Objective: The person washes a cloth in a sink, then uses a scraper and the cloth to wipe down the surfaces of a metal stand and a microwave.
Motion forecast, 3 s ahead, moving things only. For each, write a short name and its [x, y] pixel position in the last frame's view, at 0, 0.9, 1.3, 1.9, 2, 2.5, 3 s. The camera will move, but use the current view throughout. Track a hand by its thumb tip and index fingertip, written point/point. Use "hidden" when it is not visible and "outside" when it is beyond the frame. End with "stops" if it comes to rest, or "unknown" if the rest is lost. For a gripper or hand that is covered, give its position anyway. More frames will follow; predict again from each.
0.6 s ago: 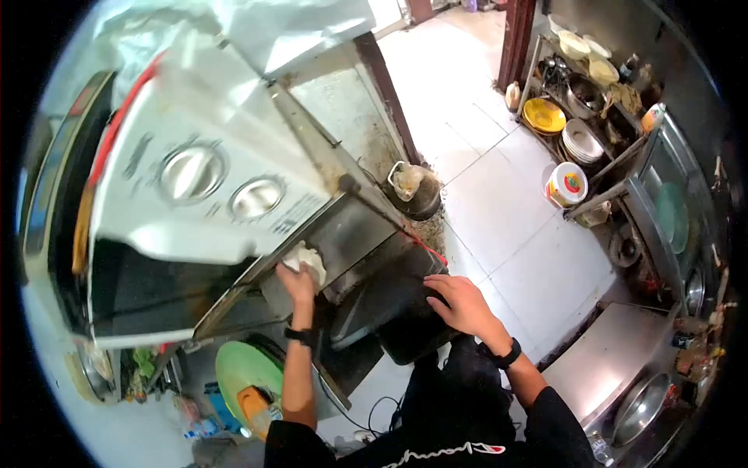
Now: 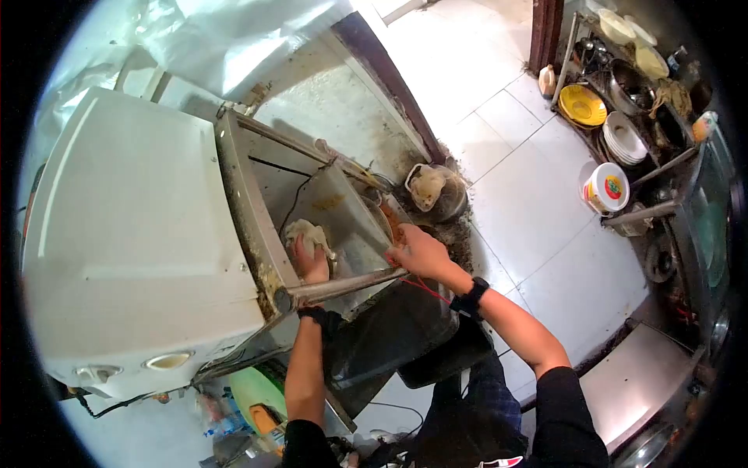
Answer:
white cleaning cloth: [306, 239] [338, 191] [358, 252] [346, 372] [364, 398] [420, 467] outside
left hand: [318, 242]/[301, 230] [340, 207]/[339, 196] [353, 267]/[360, 254] [342, 371]/[342, 355] [358, 397]/[357, 381] outside/[412, 458] outside/[389, 465]
right hand: [393, 248]/[400, 243] [382, 253]/[386, 243] [441, 226]/[442, 232] [536, 441]/[535, 440] [526, 444]/[526, 443] outside/[429, 451] outside/[400, 453]

